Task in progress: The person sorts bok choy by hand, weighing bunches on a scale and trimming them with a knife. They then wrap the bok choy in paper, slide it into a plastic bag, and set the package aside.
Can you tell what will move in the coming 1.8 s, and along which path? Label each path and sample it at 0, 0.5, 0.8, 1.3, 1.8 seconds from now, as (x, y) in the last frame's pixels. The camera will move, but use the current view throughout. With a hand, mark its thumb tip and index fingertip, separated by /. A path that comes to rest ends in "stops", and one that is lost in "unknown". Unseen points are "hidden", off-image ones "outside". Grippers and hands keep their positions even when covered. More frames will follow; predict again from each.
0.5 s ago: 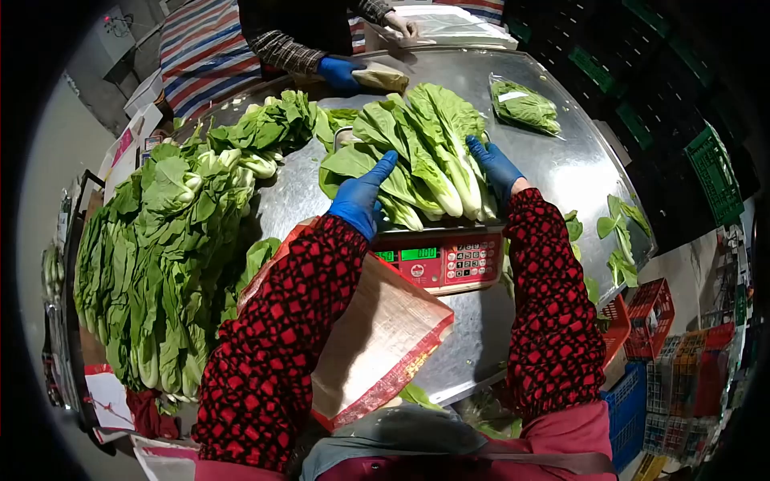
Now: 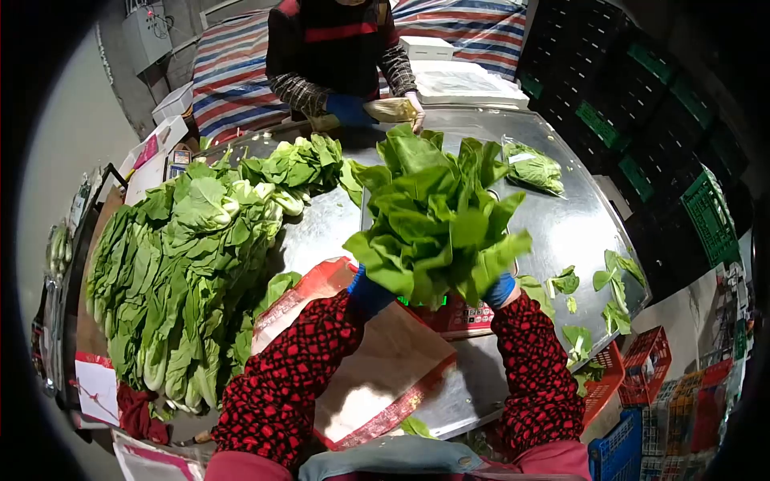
bunch of bok choy: (436, 222) (387, 300) (338, 359) (348, 363) (351, 365)
left hand: (420, 278)/(420, 246) (345, 371)/(351, 295) (318, 391)/(324, 329) (338, 405)/(318, 336) (338, 403)/(322, 337)
right hand: (449, 269)/(453, 236) (389, 360)/(388, 334) (331, 391)/(333, 374) (346, 383)/(340, 390) (368, 436)/(360, 427)

